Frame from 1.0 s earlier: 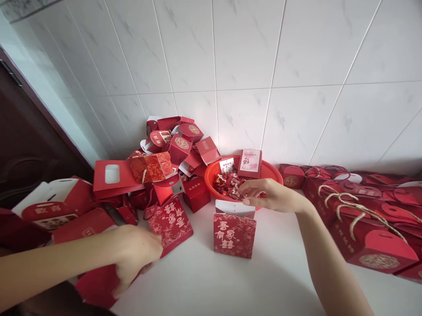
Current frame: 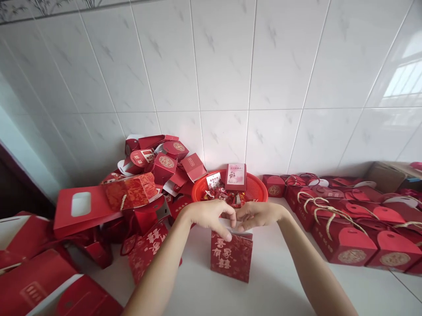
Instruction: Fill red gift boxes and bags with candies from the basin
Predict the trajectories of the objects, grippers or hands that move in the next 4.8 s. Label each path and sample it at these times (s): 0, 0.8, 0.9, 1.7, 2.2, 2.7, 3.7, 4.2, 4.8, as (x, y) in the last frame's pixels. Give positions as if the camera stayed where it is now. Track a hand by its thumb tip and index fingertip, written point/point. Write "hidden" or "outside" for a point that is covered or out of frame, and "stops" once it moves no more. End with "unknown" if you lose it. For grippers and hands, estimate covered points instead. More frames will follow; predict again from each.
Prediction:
handful of wrapped candies: hidden hidden hidden (241, 181) (249, 178) stops
right hand: (237, 236)/(241, 235) (236, 202)/(236, 200) (237, 204)/(236, 201) (239, 179)/(239, 182) (247, 178)/(250, 179) stops

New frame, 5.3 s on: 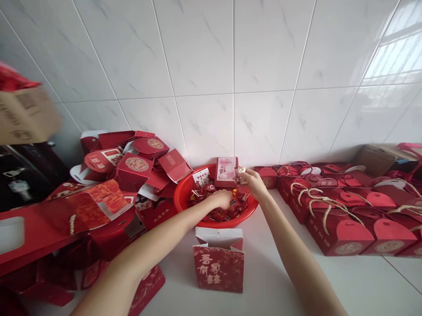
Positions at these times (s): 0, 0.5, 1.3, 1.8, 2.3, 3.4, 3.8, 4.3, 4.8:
red floral gift bag: (219, 263) (219, 263) (219, 263) (219, 263) (219, 263) (219, 270) (216, 275) stops
handful of wrapped candies: (241, 176) (237, 172) (255, 171) (259, 171) (247, 209) (233, 230) (224, 232) (226, 231) hidden
red and white wrapped candy: hidden (328, 295) (298, 294) (282, 293) (229, 204) hidden hidden hidden hidden
left hand: (233, 213)/(229, 208) (237, 180)/(236, 174) outside (298, 303)/(287, 293) (223, 205)/(224, 205) (222, 251)/(223, 229) (221, 261)/(224, 220) (220, 262)/(224, 227) (207, 259)/(217, 212)
right hand: (237, 173)/(237, 174) (233, 174)/(230, 175) (252, 170)/(252, 173) (258, 169)/(254, 171) (250, 215)/(251, 213) (229, 248)/(232, 240) (215, 248)/(217, 248) (212, 245)/(214, 243) (228, 248)/(225, 213)

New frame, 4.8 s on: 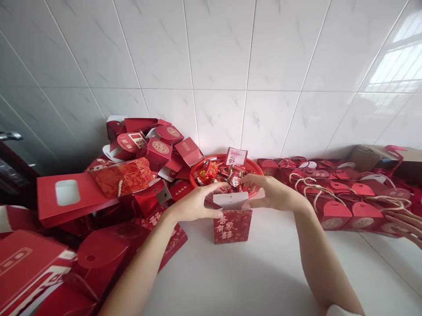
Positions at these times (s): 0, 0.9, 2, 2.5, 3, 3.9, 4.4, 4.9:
red floral gift bag: (232, 221) (231, 220) outside hidden hidden (386, 206) stops
red floral gift bag: (162, 231) (162, 231) (162, 231) (162, 231) (162, 231) (163, 240) (210, 236) (228, 228)
left hand: (225, 214)/(231, 185) (223, 203)/(226, 199) (230, 205)/(231, 202) (227, 206)/(230, 204) (160, 164)/(155, 152) (181, 169)/(184, 167) (206, 204)/(208, 197) (233, 206)/(233, 211)
right hand: (242, 207)/(238, 185) (241, 204)/(248, 205) outside unknown

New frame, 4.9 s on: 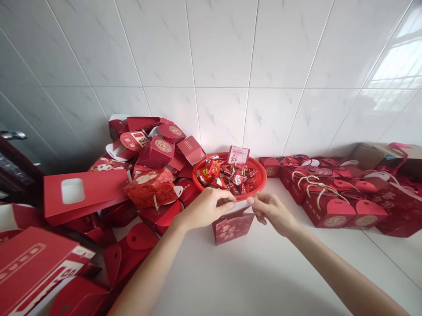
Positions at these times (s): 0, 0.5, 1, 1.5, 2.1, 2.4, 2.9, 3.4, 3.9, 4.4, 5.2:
red floral gift bag: (233, 226) (236, 224) (236, 225) (236, 225) (236, 225) (236, 225) (236, 225) (236, 225) (236, 225) (236, 225) (237, 217)
handful of wrapped candies: hidden hidden (238, 166) (248, 165) (246, 162) (255, 159) (253, 160) (253, 161) (252, 161) (252, 157) (241, 175)
left hand: (237, 204)/(238, 208) (240, 201)/(238, 203) (228, 180)/(229, 182) (234, 181)/(240, 174) (238, 166)/(240, 161) (237, 175)/(241, 175) (240, 171)/(242, 175) (235, 175)/(242, 176) (232, 181)/(237, 180) (240, 164)/(238, 158) (233, 193)/(230, 201)
right hand: (246, 200)/(260, 210) (249, 179)/(258, 187) (239, 169)/(242, 169) (247, 157)/(249, 162) (247, 159)/(245, 162) (254, 154)/(255, 153) (254, 153)/(254, 155) (255, 153)/(256, 155) (254, 153)/(254, 154) (254, 147)/(252, 150) (239, 176)/(237, 178)

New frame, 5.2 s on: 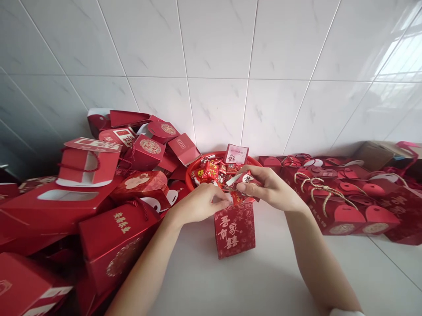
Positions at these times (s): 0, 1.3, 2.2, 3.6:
red floral gift bag: (235, 228) (237, 229) (237, 218) (253, 222)
handful of wrapped candies: (240, 184) (234, 210) hidden hidden
left hand: (230, 203)/(227, 212) (234, 225)/(232, 205) (241, 200)/(249, 198) (244, 199)/(247, 190)
right hand: (237, 187)/(235, 187) (233, 202)/(223, 205) (256, 217)/(246, 193) (265, 195)/(257, 195)

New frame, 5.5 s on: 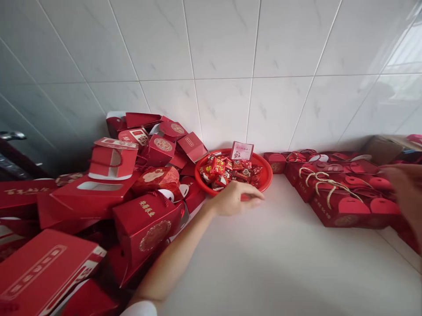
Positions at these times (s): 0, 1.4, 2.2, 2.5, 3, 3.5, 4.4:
red floral gift bag: (407, 224) outside stops
small red gift box with cord handle: hidden (243, 230) (246, 229) (245, 226) (247, 231) (246, 220) (245, 223)
left hand: (261, 203)/(265, 203) (247, 204)/(253, 205) (243, 224)/(237, 226) (240, 232)/(243, 220) (235, 237)/(250, 230) (229, 224)/(231, 216) (241, 215)/(244, 214)
right hand: (356, 164)/(354, 164) (265, 209)/(263, 220) (260, 219)/(250, 215) (257, 221)/(250, 201) (253, 234)/(258, 216) (256, 221)/(267, 217) (232, 188)/(226, 183)

